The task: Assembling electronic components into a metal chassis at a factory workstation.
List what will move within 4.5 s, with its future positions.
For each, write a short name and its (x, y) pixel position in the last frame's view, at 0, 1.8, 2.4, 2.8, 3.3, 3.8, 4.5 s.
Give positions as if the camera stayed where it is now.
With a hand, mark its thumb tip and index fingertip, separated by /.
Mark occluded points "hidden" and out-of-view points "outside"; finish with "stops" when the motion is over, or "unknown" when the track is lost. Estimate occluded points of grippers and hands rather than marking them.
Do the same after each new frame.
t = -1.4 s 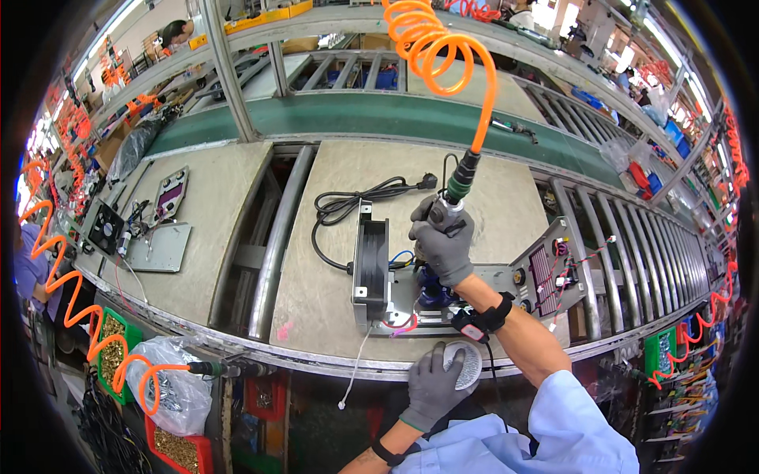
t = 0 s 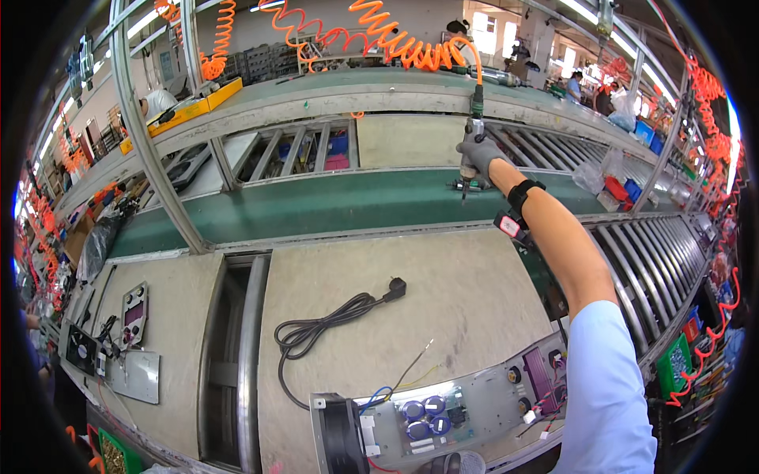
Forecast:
metal chassis with fan and wiring: (451, 417) (443, 420) (441, 410) (445, 400) (445, 405) (449, 423) (447, 424)
right hand: (458, 147)/(465, 149) (403, 398)/(421, 387) (414, 440)/(420, 436) (430, 422)/(433, 426) (431, 419)/(439, 428) (431, 445)/(435, 446) (409, 393)/(406, 384)

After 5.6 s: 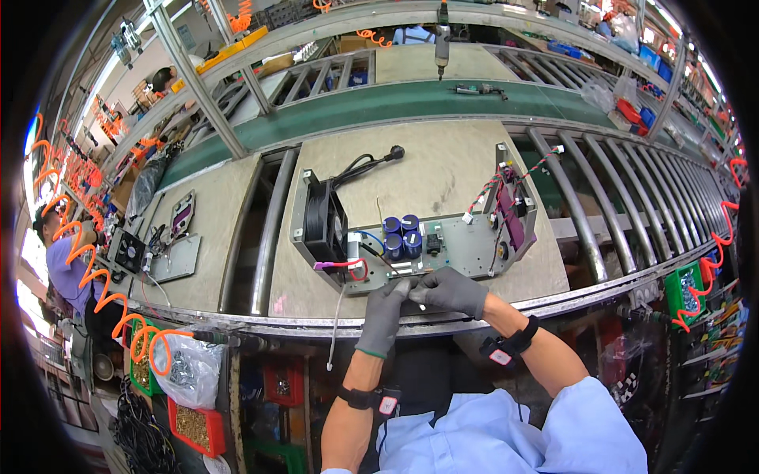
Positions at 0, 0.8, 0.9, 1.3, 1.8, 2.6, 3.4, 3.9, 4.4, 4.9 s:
left hand: (405, 282)/(416, 279) (394, 278)/(388, 255) (395, 278)/(389, 255) (394, 277)/(388, 255) (397, 278)/(389, 255) (398, 276)/(392, 257) (398, 277)/(391, 255) (410, 275)/(389, 255) (354, 315)/(343, 307) (394, 297)/(396, 302)
right hand: (410, 294)/(422, 303) (418, 263)/(421, 262) (418, 263)/(421, 262) (416, 264)/(426, 264) (422, 262)/(431, 265) (424, 257)/(431, 265) (422, 266)/(432, 267) (407, 267)/(411, 255) (390, 307)/(384, 305) (430, 326)/(420, 324)

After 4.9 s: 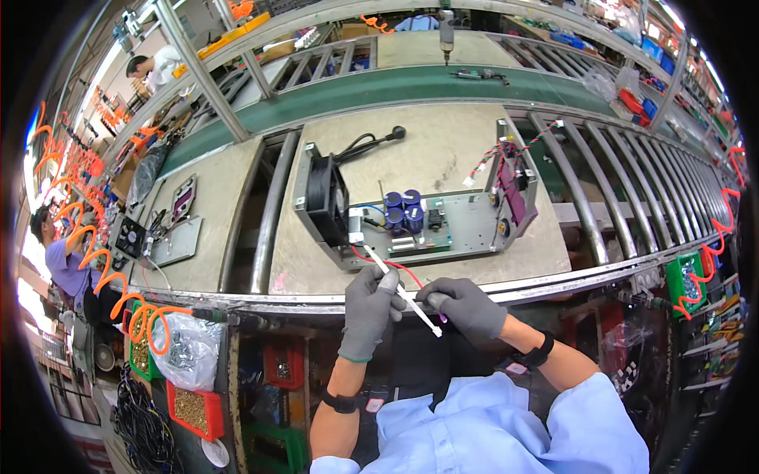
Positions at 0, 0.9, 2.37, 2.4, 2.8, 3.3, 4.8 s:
left hand: (395, 270)/(397, 276) (405, 266)/(403, 260) (405, 265)/(403, 257) (404, 264)/(402, 256) (405, 259)/(404, 251) (403, 262)/(391, 238) (391, 204)/(380, 189)
right hand: (431, 302)/(420, 300) (424, 235)/(425, 232) (427, 248)/(428, 240) (427, 249)/(429, 241) (437, 308)/(442, 305) (446, 218)/(445, 214) (462, 273)/(463, 252)

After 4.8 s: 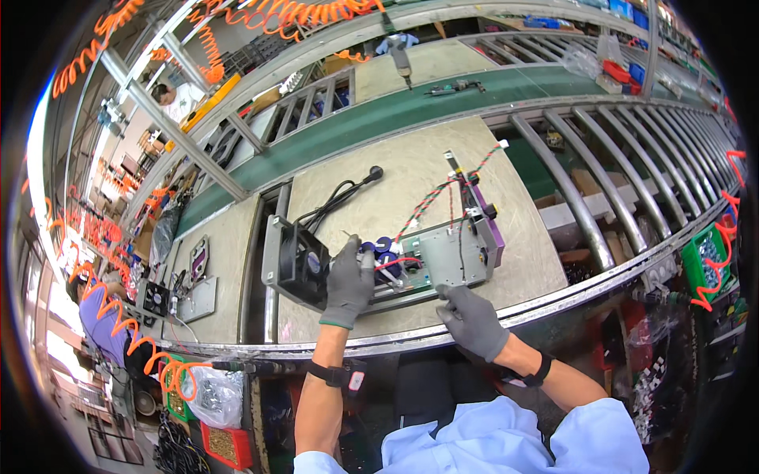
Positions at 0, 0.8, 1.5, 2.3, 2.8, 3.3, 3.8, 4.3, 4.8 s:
black and red cable with white connectors: hidden hidden (660, 367) (400, 72) (432, 167) (448, 176) (446, 177) (451, 178) (438, 173)
left hand: (367, 253)/(357, 239) (352, 247)/(346, 232) (352, 239)/(356, 239) (389, 263)/(369, 238) (382, 269)/(374, 243) (381, 270)/(373, 242) unknown
right hand: (442, 310)/(441, 290) (635, 357)/(638, 356) (665, 363)/(666, 366) (390, 168)/(389, 165) (429, 245)/(435, 240) (422, 249)/(428, 244) (414, 250)/(421, 246) (414, 257)/(422, 255) (413, 248)/(423, 245)

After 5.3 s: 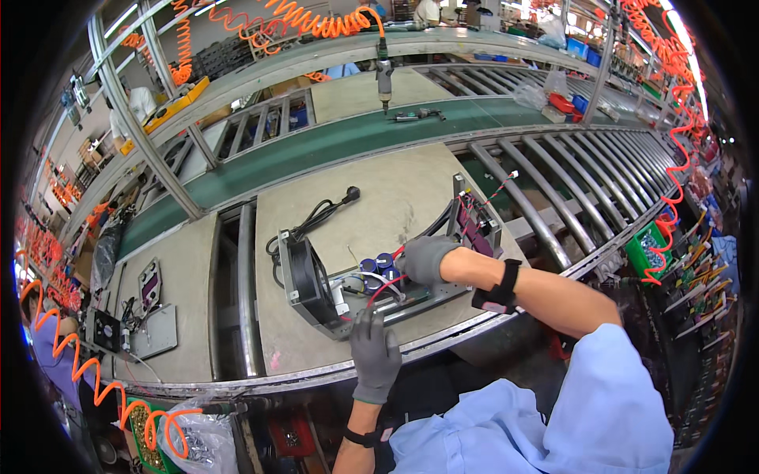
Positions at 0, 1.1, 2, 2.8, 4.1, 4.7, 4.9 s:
green circuit board assembly: hidden hidden hidden hidden (697, 308) (701, 341) (693, 362)
left hand: (390, 333)/(381, 310) (392, 324)/(364, 305) (381, 318)/(354, 299) (372, 283)/(358, 266) (395, 277)/(373, 259) (500, 342)/(497, 325) (570, 372)/(571, 350)
right hand: (400, 268)/(412, 264) (485, 345)/(484, 328) (478, 345)/(477, 330) (530, 345)/(528, 336) (708, 301)/(705, 306) (718, 363)/(707, 369) unknown

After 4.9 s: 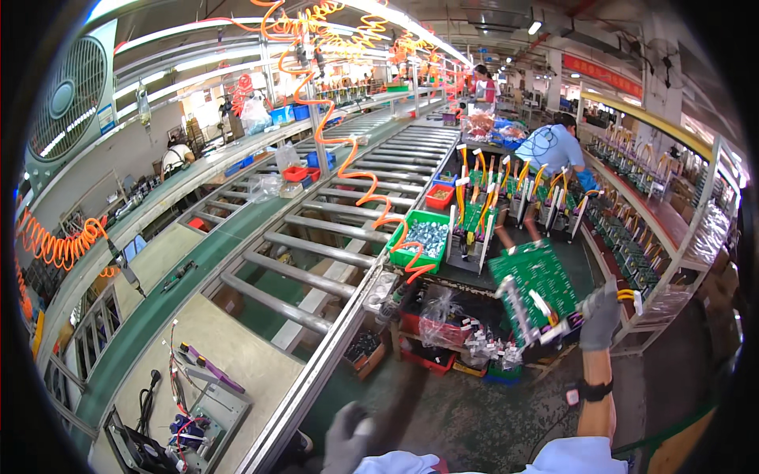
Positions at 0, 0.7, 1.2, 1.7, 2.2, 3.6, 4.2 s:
green circuit board assembly: (536, 290) (226, 423) (196, 437) (209, 418) (202, 418) (183, 473) (121, 456)
left hand: (368, 424)/(359, 404) (256, 456)/(233, 432) outside/(172, 460) outside outside/(214, 465) outside unknown
right hand: (614, 279)/(602, 304) (323, 406)/(326, 398) (260, 450)/(236, 437) (265, 401)/(245, 406) (262, 398)/(238, 402) (198, 448)/(175, 434) (211, 416)/(200, 387)

